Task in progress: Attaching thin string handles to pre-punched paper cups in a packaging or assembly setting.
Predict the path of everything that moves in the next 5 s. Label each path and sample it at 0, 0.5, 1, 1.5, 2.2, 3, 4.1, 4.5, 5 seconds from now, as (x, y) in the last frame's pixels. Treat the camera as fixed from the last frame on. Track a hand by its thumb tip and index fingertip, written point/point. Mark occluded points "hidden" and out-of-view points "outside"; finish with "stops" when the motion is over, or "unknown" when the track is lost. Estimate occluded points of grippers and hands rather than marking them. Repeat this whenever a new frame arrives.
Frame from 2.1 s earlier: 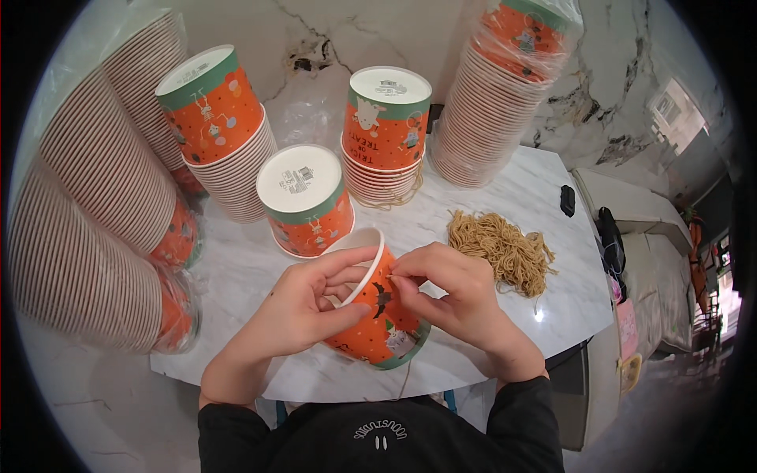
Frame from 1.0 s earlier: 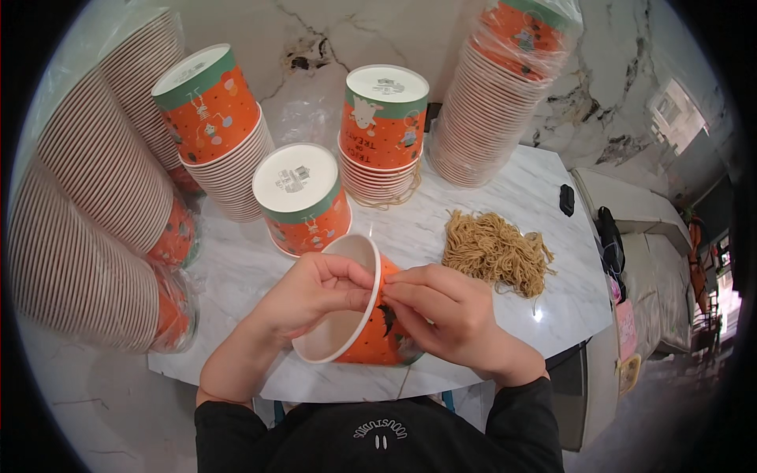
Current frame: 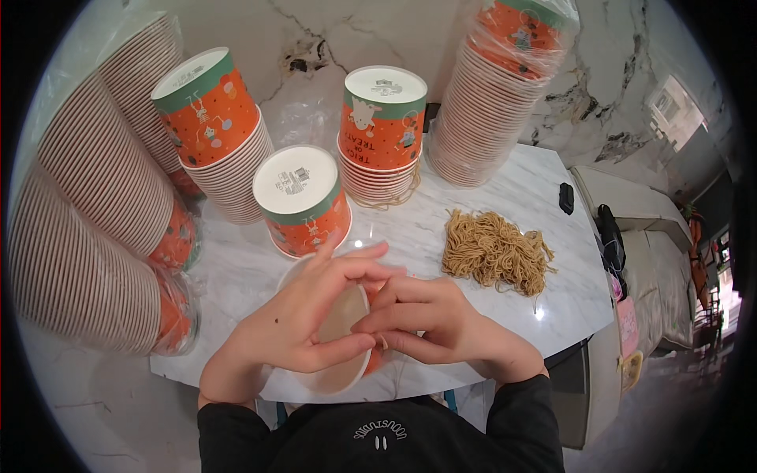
orange paper cup with green band: (347, 326) (378, 361) (368, 352) (378, 339) (398, 359) (402, 351) (394, 339) stops
thin tan string: (380, 342) (371, 313) (373, 300) (388, 265) (391, 273) (386, 274) (379, 269) stops
left hand: (370, 335)/(381, 275) (383, 331)/(386, 315) (369, 290)/(376, 300) (357, 256)/(365, 268) (372, 278)/(379, 292) (382, 289)/(381, 276) (372, 273)/(391, 248) (370, 274)/(379, 261) (367, 276)/(371, 270)
right hand: (381, 331)/(366, 327) (389, 316)/(371, 313) (401, 308)/(409, 289) (430, 285)/(411, 266) (403, 280)/(390, 269) (395, 275)/(394, 267) (392, 271)/(387, 260) (394, 276)/(389, 266) (391, 271)/(384, 263)

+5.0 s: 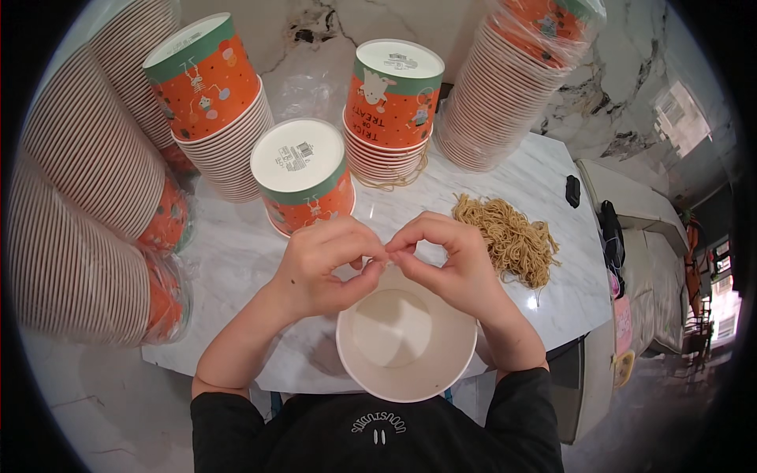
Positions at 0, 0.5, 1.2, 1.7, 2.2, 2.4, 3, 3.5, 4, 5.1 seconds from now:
orange paper cup with green band: (405, 330) (400, 343) (393, 354) stops
thin tan string: (388, 260) (381, 273) (391, 268) (388, 280) (386, 276) (385, 280) (384, 280) (384, 284) (377, 284) (383, 282)
left hand: (374, 262)/(380, 257) (369, 277)/(369, 273) (376, 273)/(382, 283) (375, 288)/(379, 283) (375, 287)/(376, 284) (376, 288)/(377, 285) (376, 289)/(377, 285) (376, 290)/(374, 286) (368, 278)/(379, 276) (375, 278)/(378, 277)
right hand: (400, 259)/(393, 250) (388, 276)/(393, 251) (402, 300)/(389, 279) (401, 287)/(403, 271) (396, 289)/(397, 280) (396, 290)/(396, 283) (395, 291)/(395, 282) (393, 292)/(394, 284) (394, 286)/(388, 274) (390, 288)/(394, 274)

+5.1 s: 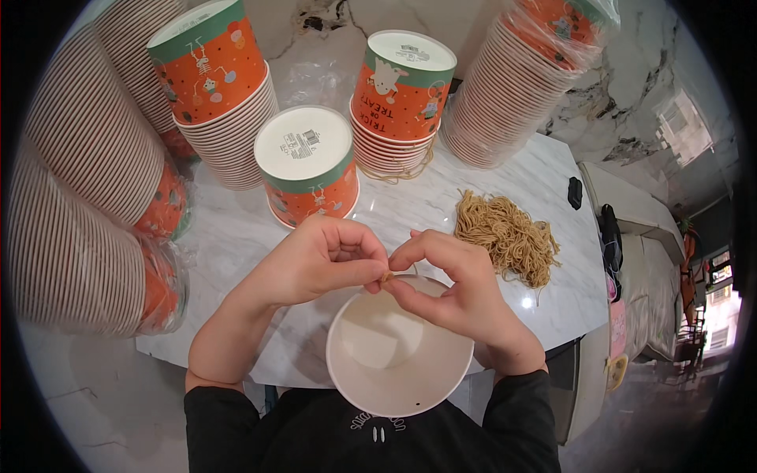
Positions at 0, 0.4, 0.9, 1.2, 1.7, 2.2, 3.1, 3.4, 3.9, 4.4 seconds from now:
left hand: (381, 271)/(384, 271) (379, 271)/(381, 272) (376, 270)/(376, 273) (373, 267)/(373, 270) (377, 285)/(379, 273) (374, 277)/(380, 268) (377, 268)/(381, 271) (375, 263)/(377, 265) (368, 264)/(366, 267) (362, 266)/(360, 261)

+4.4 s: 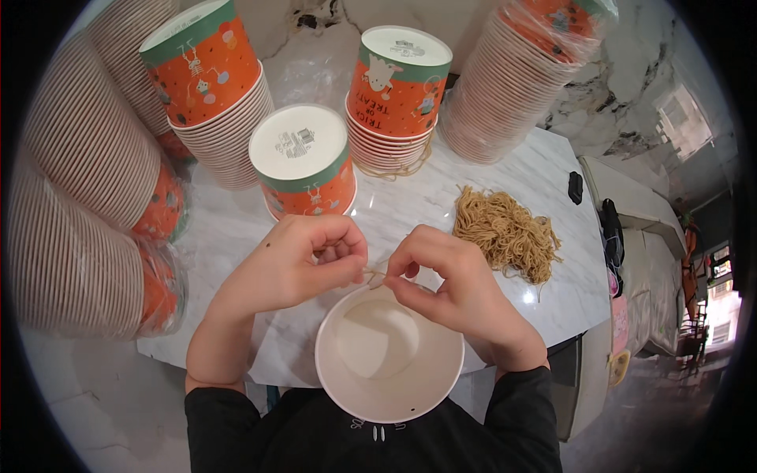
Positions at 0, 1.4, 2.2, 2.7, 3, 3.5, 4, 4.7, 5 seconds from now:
orange paper cup with green band: (388, 348) (410, 294) (420, 230) (420, 230) (420, 230) (420, 230) (389, 228) (362, 238) (362, 238)
thin tan string: (375, 274) (453, 229) (426, 203) (431, 244) (394, 202) (402, 223) (431, 231) (374, 239) (372, 241)
left hand: (358, 265)/(356, 260) (289, 267)/(275, 245) (379, 286)/(375, 260) (374, 290)/(362, 264) (382, 307)/(360, 284) (387, 293)/(367, 271) (366, 298)/(389, 275) (390, 290)/(395, 274) (386, 294)/(393, 293)
right hand: (394, 286)/(397, 276) (442, 231)/(446, 225) (386, 298)/(383, 234) (446, 262)/(442, 235) (396, 302)/(376, 273) (398, 303)/(388, 292) (454, 266)/(449, 253) (424, 287)/(415, 268) (421, 296)/(413, 274)

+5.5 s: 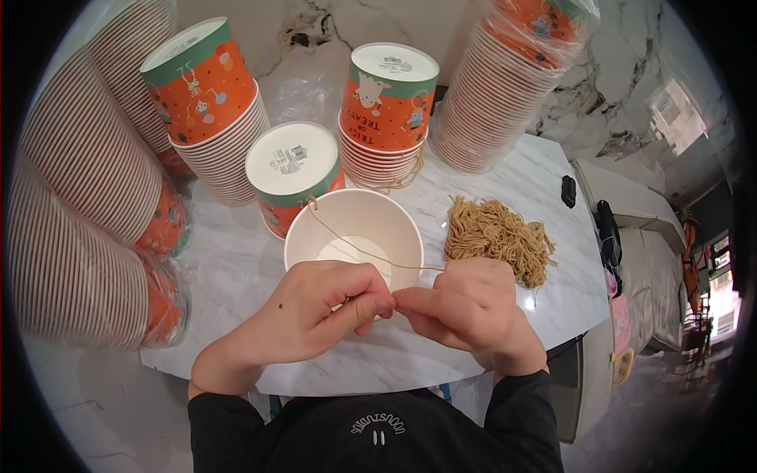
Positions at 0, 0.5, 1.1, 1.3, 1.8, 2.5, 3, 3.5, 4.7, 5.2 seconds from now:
orange paper cup with green band: (354, 251) (352, 251) (363, 277) (363, 277) (364, 280) (382, 306) (382, 315) (385, 320) stops
thin tan string: (365, 253) (377, 244) (383, 236) (384, 237) (385, 239) (393, 231) (422, 243) (393, 252) (392, 247) (395, 244)
left hand: (380, 300)/(378, 313) (388, 324)/(398, 289) (370, 308)/(390, 257) (374, 311)/(394, 258) (383, 319)/(402, 264) (380, 295)/(390, 274) (375, 298)/(382, 293) (377, 305)/(381, 304) (380, 325)/(394, 270) (378, 328)/(396, 253)
right hand: (409, 310)/(400, 293) (434, 311)/(438, 292) (410, 299)/(411, 284) (409, 302)/(412, 287) (411, 301)/(415, 286) (406, 292)/(409, 278) (410, 303)/(403, 283) (401, 314)/(405, 291) (409, 307)/(415, 290) (410, 308)/(416, 290)

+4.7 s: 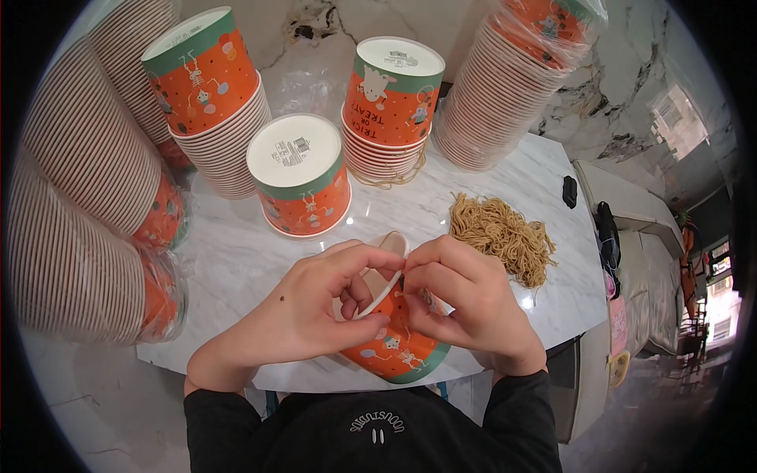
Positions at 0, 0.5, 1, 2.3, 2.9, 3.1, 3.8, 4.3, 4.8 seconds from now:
orange paper cup with green band: (389, 319) (388, 319) (384, 320) (391, 311) (413, 309) (412, 306) (380, 327) stops
thin tan string: (395, 242) (399, 240) (400, 239) (398, 297) (381, 338) (393, 341) (387, 327) (378, 244) (367, 310)
left hand: (381, 322)/(397, 267) (380, 325)/(399, 249) (381, 299)/(392, 251) (378, 309)/(363, 293) (389, 298)/(396, 272) (377, 308)/(383, 294) (347, 257)/(345, 245) (357, 261)/(358, 247) (360, 260)/(359, 250)
right hand: (411, 304)/(419, 287) (412, 305)/(419, 288) (417, 302)/(421, 290) (410, 314)/(400, 283) (421, 323)/(415, 304) (419, 324)/(412, 313) (386, 272)/(377, 261) (386, 265)/(383, 258) (378, 256)/(379, 241)

